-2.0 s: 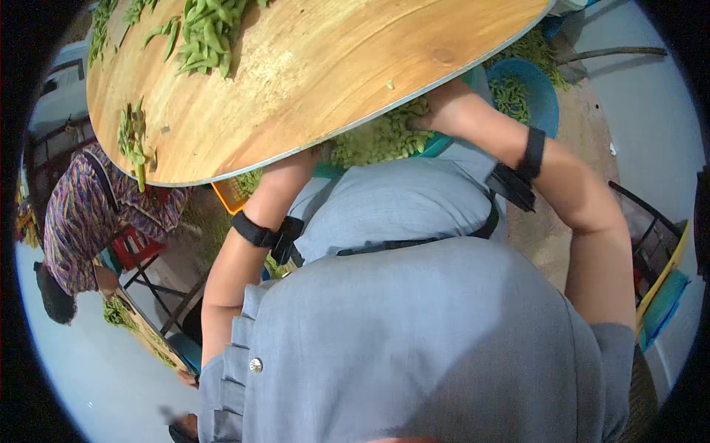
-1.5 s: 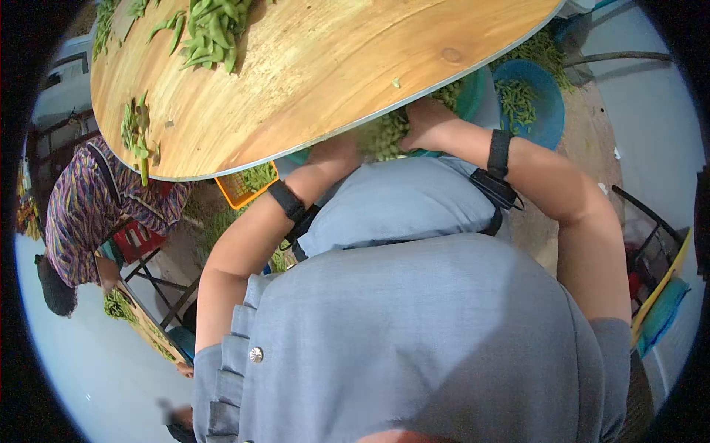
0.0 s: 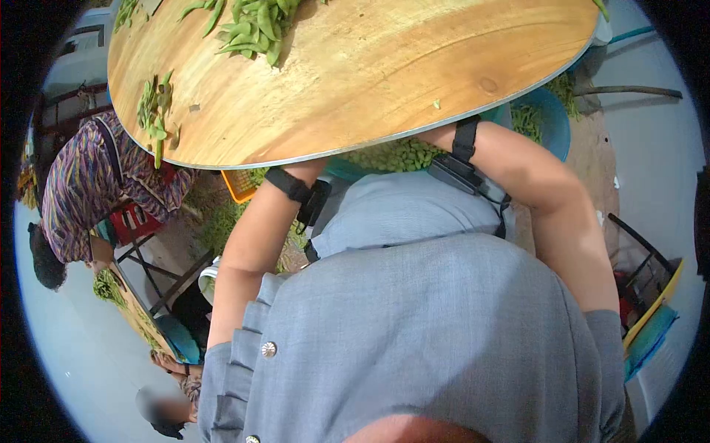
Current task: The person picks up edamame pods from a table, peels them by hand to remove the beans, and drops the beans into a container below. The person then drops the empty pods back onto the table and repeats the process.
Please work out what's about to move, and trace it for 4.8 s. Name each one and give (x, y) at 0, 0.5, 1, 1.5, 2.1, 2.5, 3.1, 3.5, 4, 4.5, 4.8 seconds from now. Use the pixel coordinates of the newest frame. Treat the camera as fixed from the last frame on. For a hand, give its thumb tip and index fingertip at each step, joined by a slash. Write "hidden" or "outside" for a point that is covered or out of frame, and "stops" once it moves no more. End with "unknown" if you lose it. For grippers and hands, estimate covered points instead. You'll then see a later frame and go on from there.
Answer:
small knife with black taped handle: hidden (452, 181) outside (442, 34) (426, 95) (423, 124) (414, 84) (418, 94) (426, 113) (398, 98) (400, 83)
green edamame pod: hidden hidden hidden (378, 47) (368, 80) (369, 113) (383, 123) (379, 133) (379, 147) (367, 139) (370, 141)
left hand: (345, 128)/(344, 104) (328, 153)/(334, 125) (327, 158)/(337, 114) (357, 76)/(381, 71) (375, 109)/(374, 99) (370, 143)/(377, 125) (376, 140)/(385, 138) (365, 151)/(382, 158) (366, 171)/(382, 160) (362, 158)/(365, 157) (328, 135)/(353, 160)
right hand: (408, 128)/(397, 99) (464, 178)/(459, 169) outside (401, 45)/(390, 47) (426, 121)/(388, 89) (420, 130)/(365, 100) (393, 107)/(384, 107) (393, 117)/(390, 115) (408, 153)/(397, 136) (378, 129)/(363, 125) (376, 109)/(365, 114)

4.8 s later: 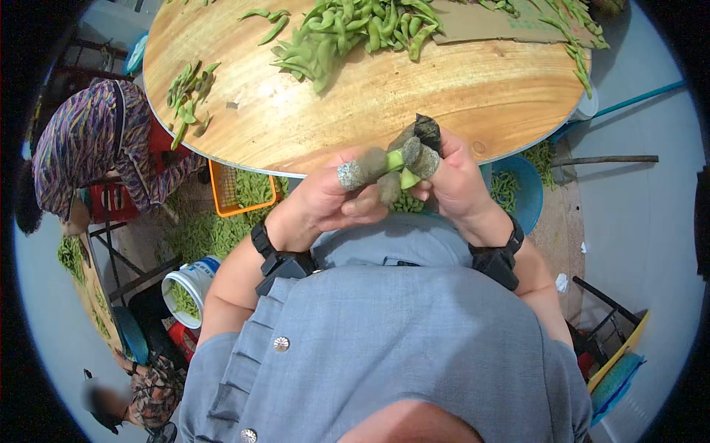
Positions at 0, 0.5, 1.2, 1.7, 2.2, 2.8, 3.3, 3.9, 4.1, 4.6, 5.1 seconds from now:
small knife with black taped handle: (428, 133) (425, 147) (419, 155) (425, 145) (424, 149) (429, 143) (452, 84) (435, 141) (431, 142) (431, 165) (429, 177)
green edamame pod: (401, 167) (386, 120) (379, 196) (392, 189) (390, 172) (287, 202) hidden hidden hidden hidden hidden
green edamame pod: (419, 40) (419, 40) (419, 40) (419, 40) (419, 40) (419, 40) (417, 81) (400, 121) (398, 125) (394, 143) (397, 134)
left hand: (373, 156)/(386, 177) (376, 152)/(383, 143) (376, 167)/(387, 178) (389, 155)/(397, 168) (378, 156)/(387, 159) (282, 195)/(279, 199) (303, 158)/(306, 143) (386, 148)/(395, 146) (386, 154)/(392, 148) (390, 167)/(392, 161) (376, 158)/(378, 142)
right hand: (409, 147)/(399, 148) (398, 162)/(393, 152) (399, 177)/(392, 162) (403, 166)/(398, 150) (402, 167)/(400, 143) (411, 155)/(414, 135) (438, 95)/(447, 89) (437, 164)/(410, 134) (429, 162)/(403, 128) (421, 160)/(389, 132) (415, 157)/(392, 138)

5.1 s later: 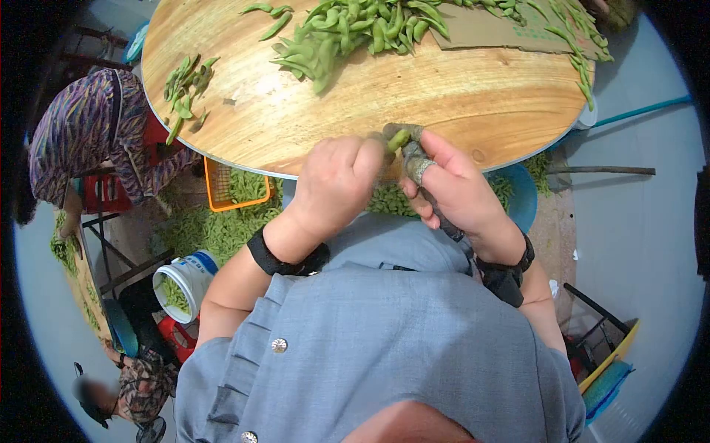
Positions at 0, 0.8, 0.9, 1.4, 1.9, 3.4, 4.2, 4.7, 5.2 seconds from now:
small knife with black taped handle: (427, 186) (410, 148) (410, 153) (441, 168) (510, 158) (271, 384) (416, 84) (428, 140) (426, 172)
green edamame pod: (397, 141) (386, 155) (384, 157) (397, 159) (455, 165) hidden hidden hidden hidden
green edamame pod: hidden hidden hidden hidden hidden hidden hidden (387, 118) (394, 152)
left hand: (374, 163)/(377, 147) (357, 185)/(381, 160) (355, 184)/(376, 161) (371, 174)/(390, 155) (384, 190)/(410, 164) (345, 48)/(335, 47) (365, 119)/(368, 99) (382, 143)/(390, 138) (382, 175)/(386, 167)
right hand: (414, 165)/(392, 144) (393, 169)/(406, 145) (394, 171)/(409, 149) (411, 182)/(418, 159) (481, 161)/(478, 150) (261, 314)/(238, 290) (390, 92)/(387, 100) (429, 156)/(403, 121) (416, 167)/(391, 144)

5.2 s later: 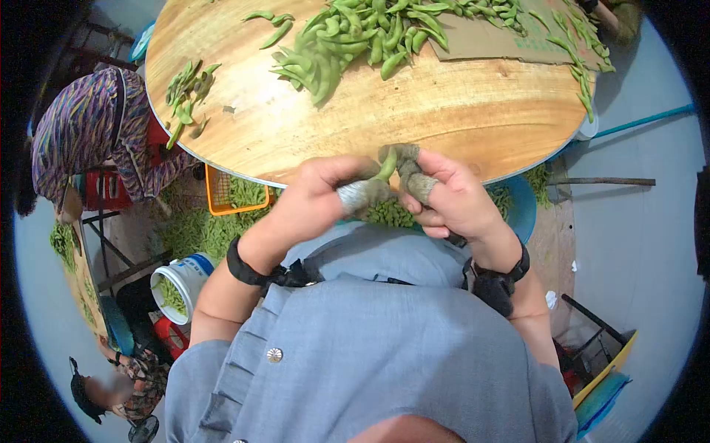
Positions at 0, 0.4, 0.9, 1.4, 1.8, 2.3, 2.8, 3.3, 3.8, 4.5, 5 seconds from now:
small knife with black taped handle: (419, 186) (420, 193) (442, 181) (437, 173) (447, 153) (438, 160) (429, 185) (420, 188) (405, 89) (418, 150) (417, 169)
green edamame pod: (387, 166) (395, 170) (393, 166) (411, 199) (390, 155) (414, 181) (403, 194) (307, 206) hidden hidden hidden
green edamame pod: (392, 64) (392, 64) (392, 64) (392, 64) (392, 64) (392, 64) (392, 64) (392, 64) (390, 88) (386, 131) (387, 146)
left hand: (374, 189)/(379, 180) (383, 186)/(385, 172) (378, 176)/(391, 185) (395, 221)/(407, 213) (379, 182)/(382, 183) (405, 197)/(406, 204) (378, 218)/(397, 216) (284, 227)/(292, 217) (296, 192)/(297, 172) (374, 150)/(388, 148) (368, 161)/(375, 154)
right hand: (410, 181)/(385, 158) (414, 193)/(394, 176) (429, 193)/(413, 167) (423, 200)/(418, 185) (437, 174)/(438, 156) (421, 172)/(409, 163) (406, 208)/(407, 181) (399, 197)/(403, 178) (391, 103)/(405, 87) (415, 168)/(394, 140) (406, 160)/(380, 138)

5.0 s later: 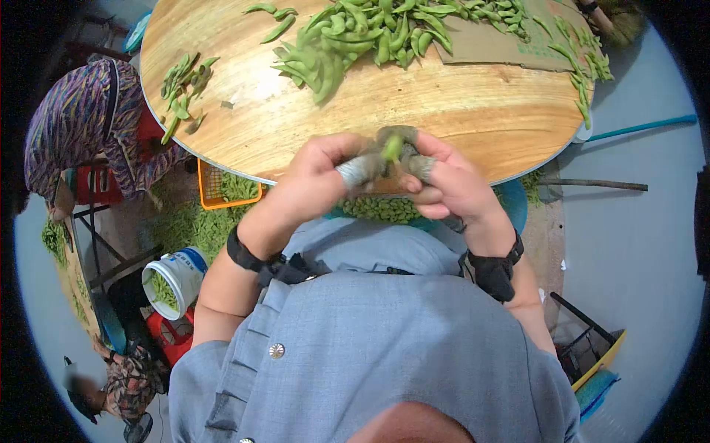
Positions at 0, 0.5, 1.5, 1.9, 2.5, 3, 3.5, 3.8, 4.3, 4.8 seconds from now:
small knife with black taped handle: (422, 174) (414, 168) (335, 74) (373, 95) (410, 143) (405, 163) (411, 174) (422, 187) (416, 177) (344, 119)
green edamame pod: hidden hidden hidden (334, 97) (358, 117) (380, 146) (385, 148) (392, 160) (381, 187) hidden
green edamame pod: hidden hidden hidden hidden hidden (343, 129) (343, 129) (343, 129) (343, 129) (330, 139)
left hand: (372, 164)/(379, 157) (372, 162)/(373, 145) (258, 244)/(269, 228) (291, 144)/(294, 120) (353, 145)/(366, 140) (366, 170)/(367, 162) (364, 168)/(365, 153) (372, 169)/(383, 178) (354, 209)/(368, 197) (261, 225)/(270, 206)
right hand: (411, 165)/(385, 142) (407, 174)/(384, 144) (329, 91)/(344, 81) (362, 106)/(369, 91) (397, 159)/(389, 130) (403, 168)/(378, 145) (401, 175)/(377, 151) (417, 182)/(398, 160) (403, 198)/(402, 173) (358, 134)/(352, 118)

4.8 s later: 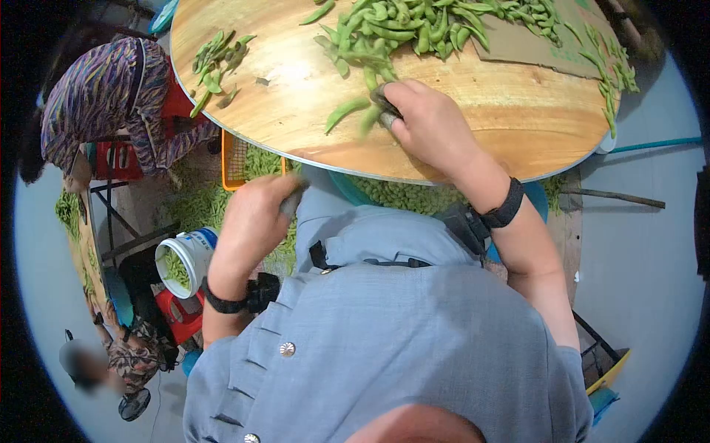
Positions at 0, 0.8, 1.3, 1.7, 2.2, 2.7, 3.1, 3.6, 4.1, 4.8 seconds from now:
small knife with black taped handle: (385, 102) (440, 151) (436, 158) (446, 164) (470, 154) (453, 187) (450, 161) (437, 180) (367, 110) (435, 150)
green edamame pod: (369, 120) (413, 139) (413, 145) (425, 142) (431, 149) (392, 165) (414, 174) (412, 198) hidden hidden
long curved green edamame pod: (344, 112) (344, 112) (344, 112) (344, 112) (344, 112) (344, 112) (344, 112) (344, 112) (340, 114) (393, 128)
left hand: (291, 201)/(302, 183) (408, 161)/(417, 154) (390, 164)/(400, 151) (395, 156)/(401, 144) (415, 163)/(423, 160) (375, 183)/(377, 179) (385, 180)/(398, 184) (392, 217)/(396, 213) (299, 191)/(293, 178) (382, 146)/(398, 154)
right hand: (397, 118)/(393, 101) (437, 158)/(424, 154) (436, 170)/(408, 137) (440, 166)/(415, 132) (451, 164)/(442, 135) (443, 191)/(446, 171) (424, 173)/(417, 166) (417, 198)/(415, 189) (367, 120)/(369, 102) (435, 163)/(411, 136)

